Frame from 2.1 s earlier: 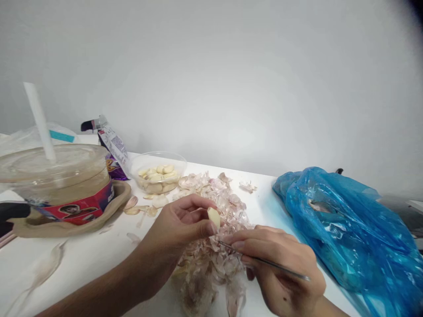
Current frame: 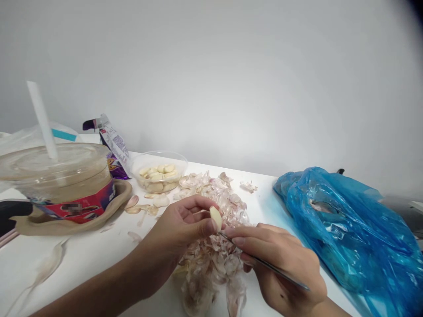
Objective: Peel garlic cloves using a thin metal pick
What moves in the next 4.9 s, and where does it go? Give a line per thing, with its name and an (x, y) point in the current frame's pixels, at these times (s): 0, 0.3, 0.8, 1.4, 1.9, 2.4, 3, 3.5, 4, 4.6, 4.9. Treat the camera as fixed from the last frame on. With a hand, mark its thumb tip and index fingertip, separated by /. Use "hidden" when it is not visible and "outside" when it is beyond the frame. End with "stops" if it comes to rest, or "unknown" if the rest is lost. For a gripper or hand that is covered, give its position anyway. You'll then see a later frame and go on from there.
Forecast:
pale garlic clove: (216, 218) (216, 218) (216, 218) (217, 221) (215, 214) (216, 216) (225, 230) (221, 223) (221, 221) (221, 220) (223, 224)
thin metal pick: (264, 262) (265, 262) (265, 261) (263, 257) (262, 261) (261, 271) (236, 292) (245, 282) (245, 283) (245, 284) (244, 287)
left hand: (225, 221)/(219, 211) (226, 220)/(217, 212) (225, 221)/(218, 212) (225, 222)/(218, 214) (222, 215)/(216, 207) (224, 214)/(218, 207) (231, 234)/(228, 222) (228, 222)/(225, 215) stops
right hand: (254, 254)/(236, 249) (253, 252)/(236, 247) (251, 253)/(236, 244) (256, 248)/(234, 248) (252, 254)/(234, 253) (249, 267)/(235, 254) (230, 283)/(214, 274) (240, 286)/(220, 265) (238, 288)/(220, 266) (233, 283)/(218, 268) (229, 288)/(218, 271)

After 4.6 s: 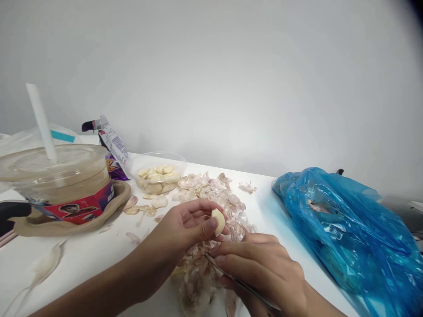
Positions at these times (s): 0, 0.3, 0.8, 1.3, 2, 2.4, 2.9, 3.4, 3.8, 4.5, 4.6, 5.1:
thin metal pick: (242, 284) (241, 287) (242, 290) (240, 292) (235, 301) hidden hidden hidden hidden hidden hidden hidden
left hand: (226, 221)/(226, 215) (226, 223)/(225, 216) (227, 227)/(226, 217) (226, 225)/(225, 216) (224, 222)/(223, 214) (226, 225)/(225, 217) (226, 222)/(226, 215) (226, 223)/(224, 216) (228, 225)/(225, 218) (224, 218)/(226, 213) (224, 218)/(226, 214) (216, 213)/(222, 204)
right hand: (230, 283)/(215, 269) (226, 288)/(215, 272) (225, 286)/(215, 279) (222, 285)/(215, 277) (218, 291)/(210, 283) (210, 298)/(211, 302) (207, 297)/(214, 301) (210, 297)/(214, 304) (209, 292)/(213, 303) (211, 290)/(215, 299) (212, 288)/(216, 301) (209, 294)/(212, 298)

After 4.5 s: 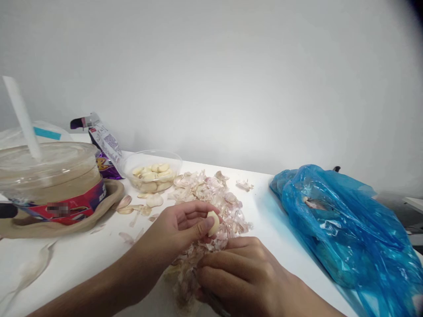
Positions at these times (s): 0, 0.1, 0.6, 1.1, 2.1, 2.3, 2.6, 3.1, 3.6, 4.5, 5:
pale garlic clove: (213, 223) (213, 222) (208, 219) (208, 221) (208, 229) stops
left hand: (218, 217)/(221, 211) (219, 217)/(221, 213) (211, 212)/(217, 202) (212, 212)/(217, 206) (212, 216)/(216, 216) (213, 216)/(216, 213) (217, 217)/(217, 214) (219, 218)/(219, 215) (213, 214)/(217, 213) (215, 218)/(219, 216) (215, 215)/(219, 216)
right hand: (204, 290)/(209, 299) (205, 288)/(210, 300) (203, 294)/(205, 298) (202, 296)/(204, 297) (200, 299)/(209, 305) (200, 301)/(213, 306) (202, 300)/(212, 306) (200, 305)/(210, 308) (198, 303)/(210, 309) (200, 303)/(204, 308) (199, 307)/(212, 312)

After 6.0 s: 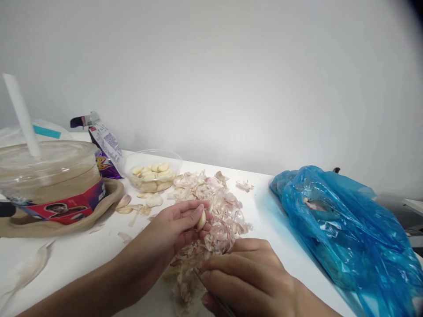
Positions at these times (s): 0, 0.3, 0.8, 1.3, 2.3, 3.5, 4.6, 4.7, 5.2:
pale garlic clove: (202, 219) (201, 221) (200, 217) (199, 214) (203, 215) (209, 217) (197, 210) (199, 208) (204, 211)
thin metal pick: (216, 299) (219, 299) (237, 292) (240, 287) (253, 281) (266, 268) (255, 288) (254, 288) (248, 254)
left hand: (208, 211)/(212, 207) (207, 213)/(211, 208) (209, 214)/(211, 204) (206, 211)/(210, 202) (210, 214)/(208, 206) (214, 210)/(215, 207) (202, 200)/(202, 199) (204, 202)/(207, 198) (209, 207)/(214, 204)
right hand: (205, 299)/(202, 285) (207, 299)/(206, 284) (222, 285)/(216, 276) (223, 279)/(216, 274) (232, 272)/(224, 263) (246, 250)/(238, 244) (233, 271)/(224, 263) (237, 271)/(226, 262) (234, 254)/(225, 242)

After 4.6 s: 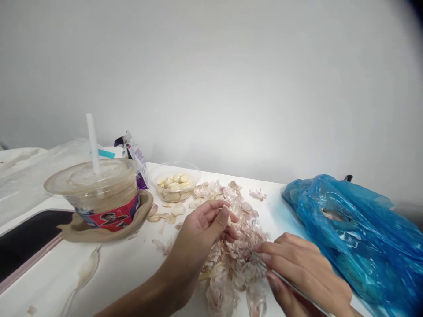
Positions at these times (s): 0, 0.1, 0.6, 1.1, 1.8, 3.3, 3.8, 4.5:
pale garlic clove: (227, 217) (229, 215) (232, 218) (239, 224) (236, 220) (245, 238) (243, 231) (238, 225)
thin metal pick: (291, 285) (291, 285) (280, 257) (289, 276) (284, 277) (293, 256) (288, 259) (296, 264)
left hand: (232, 208)/(230, 207) (234, 210)/(234, 207) (237, 214)/(239, 212) (243, 214)/(246, 228) (236, 209)/(243, 231) (255, 238)/(253, 233) (250, 230)/(252, 228) (242, 220)/(248, 208)
right hand: (268, 272)/(260, 264) (272, 271)/(264, 262) (265, 257)/(259, 245) (273, 267)/(266, 257) (276, 270)/(268, 261) (274, 255)/(268, 241) (271, 256)/(264, 240) (277, 261)/(276, 244)

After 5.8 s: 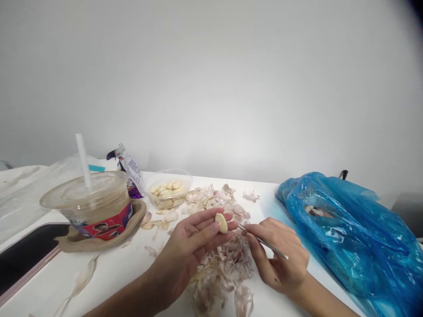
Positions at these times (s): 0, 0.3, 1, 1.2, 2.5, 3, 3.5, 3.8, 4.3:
pale garlic clove: (221, 223) (219, 227) (219, 223) (225, 227) (224, 231) (224, 230) (222, 225) stops
thin metal pick: (262, 241) (261, 237) (272, 233) (267, 229) (260, 243) (263, 252) (255, 266) (245, 273) (257, 249)
left hand: (222, 223)/(224, 213) (226, 230)/(220, 212) (221, 221)/(218, 213) (229, 227)/(225, 225) (225, 228)/(230, 218) (227, 228)/(229, 216) (222, 223)/(225, 214) stops
right hand: (251, 240)/(245, 230) (250, 239)/(246, 232) (257, 235)/(254, 225) (254, 234)/(249, 221) (251, 247)/(241, 236) (252, 253)/(242, 244) (245, 269)/(233, 258) (238, 269)/(223, 267) (246, 252)/(238, 238)

